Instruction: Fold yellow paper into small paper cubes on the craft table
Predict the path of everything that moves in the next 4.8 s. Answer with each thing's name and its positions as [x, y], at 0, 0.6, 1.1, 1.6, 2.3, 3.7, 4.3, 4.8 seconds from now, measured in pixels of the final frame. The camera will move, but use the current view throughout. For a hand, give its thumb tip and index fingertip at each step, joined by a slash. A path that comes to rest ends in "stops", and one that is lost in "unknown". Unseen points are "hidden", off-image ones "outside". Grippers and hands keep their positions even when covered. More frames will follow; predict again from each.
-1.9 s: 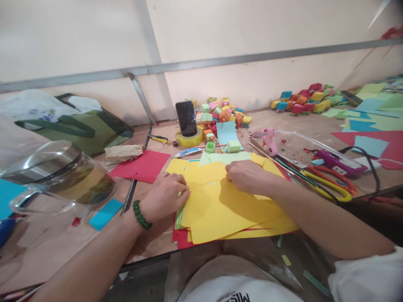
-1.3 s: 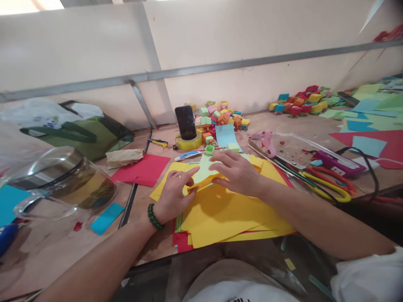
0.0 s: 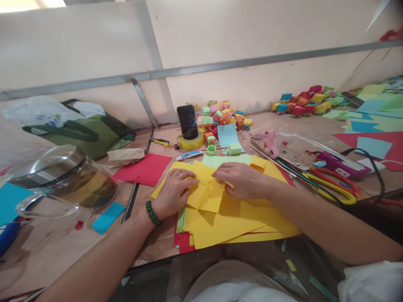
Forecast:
yellow paper square: [206, 188] [204, 177] [204, 180] [204, 179] [208, 180] [208, 178] [208, 177] [209, 183]
left hand: [189, 186]/[201, 185] [194, 186]/[200, 178] [191, 191]/[204, 192] [191, 188]/[189, 179] [196, 208]/[209, 186] [183, 195]/[192, 199] [193, 184]/[196, 163] [197, 195]/[207, 187]

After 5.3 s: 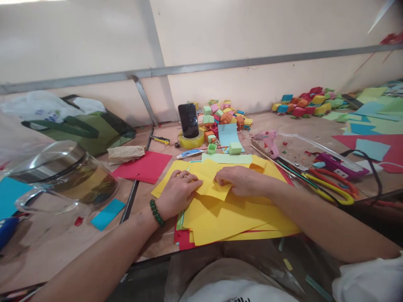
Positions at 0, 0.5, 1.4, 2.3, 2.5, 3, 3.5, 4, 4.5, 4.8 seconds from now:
left hand: [193, 186]/[202, 186] [192, 179]/[196, 172] [187, 182]/[191, 181] [203, 212]/[206, 204] [203, 209]/[206, 203] [203, 207]/[204, 208] [202, 212]/[202, 211] [203, 211]/[207, 207] stops
right hand: [236, 186]/[220, 186] [222, 173]/[218, 157] [243, 176]/[239, 179] [223, 192]/[222, 194] [218, 184]/[221, 187] [212, 183]/[220, 183] [212, 182]/[218, 182] [211, 182]/[218, 182] [212, 189]/[213, 175] [219, 186]/[217, 171]

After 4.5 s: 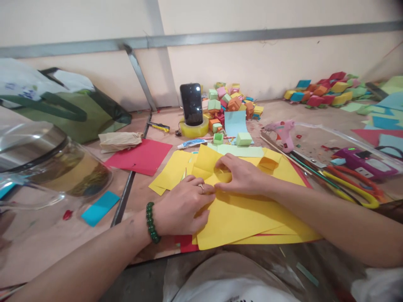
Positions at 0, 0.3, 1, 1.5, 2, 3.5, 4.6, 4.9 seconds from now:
left hand: [206, 209]/[212, 207] [205, 208]/[211, 207] [205, 210]/[212, 209] [204, 208]/[208, 210] [211, 199]/[213, 195] [205, 202]/[209, 198] [205, 211]/[211, 208] [205, 210]/[213, 207]
right hand: [216, 184]/[218, 169] [224, 181]/[222, 164] [217, 185]/[216, 173] [223, 180]/[224, 167] [247, 172]/[227, 160] [227, 196]/[223, 198] [220, 179]/[225, 181] [220, 179]/[224, 181]

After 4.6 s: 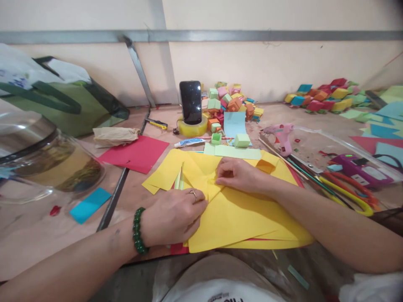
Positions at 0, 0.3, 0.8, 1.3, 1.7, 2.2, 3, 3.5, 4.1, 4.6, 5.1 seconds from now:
yellow paper square: [203, 175] [203, 175] [202, 175] [207, 173] [206, 173] [207, 171] [207, 174] [210, 180] [203, 176] stops
left hand: [199, 212]/[205, 209] [199, 211]/[207, 208] [198, 212]/[207, 210] [197, 213]/[209, 208] [198, 213]/[209, 207] [207, 208]/[211, 190] [205, 199]/[206, 189] [198, 205]/[207, 204] [197, 214]/[204, 213] [196, 217]/[203, 213] [198, 216]/[208, 213]
right hand: [216, 180]/[221, 182] [216, 180]/[220, 182] [214, 189]/[216, 175] [233, 174]/[223, 166] [227, 177]/[219, 161] [229, 170]/[223, 173] [229, 182]/[228, 188] [237, 199]/[222, 204] [214, 184]/[220, 185] stops

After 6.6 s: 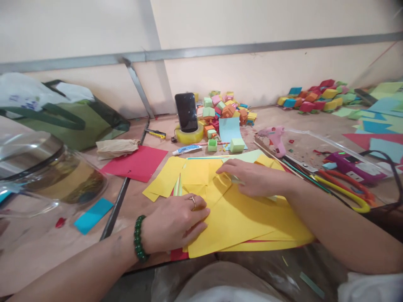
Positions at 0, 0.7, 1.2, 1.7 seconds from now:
yellow paper square: [205, 181] [205, 182] [208, 185] [207, 190]
left hand: [205, 223]/[208, 218] [205, 211]/[208, 208] [200, 206]/[204, 199] [200, 221]/[200, 216]
right hand: [241, 183]/[216, 179] [237, 187]/[220, 186] [223, 196]/[223, 200] [223, 200]/[218, 206]

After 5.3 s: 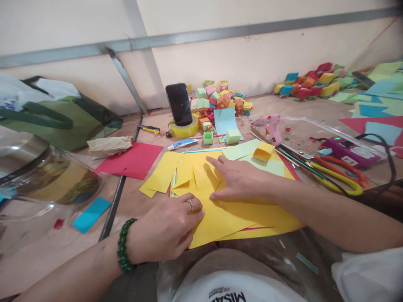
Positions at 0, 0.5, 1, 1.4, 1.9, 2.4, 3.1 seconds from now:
yellow paper square: [203, 183] [201, 180] [195, 186] [195, 189] [196, 179] [198, 169] [195, 165]
right hand: [212, 193]/[207, 157] [213, 203]/[202, 165] [208, 189]/[205, 182] [202, 181]/[209, 180] [203, 173]/[201, 143] [217, 162]/[202, 140] [204, 176]/[199, 179]

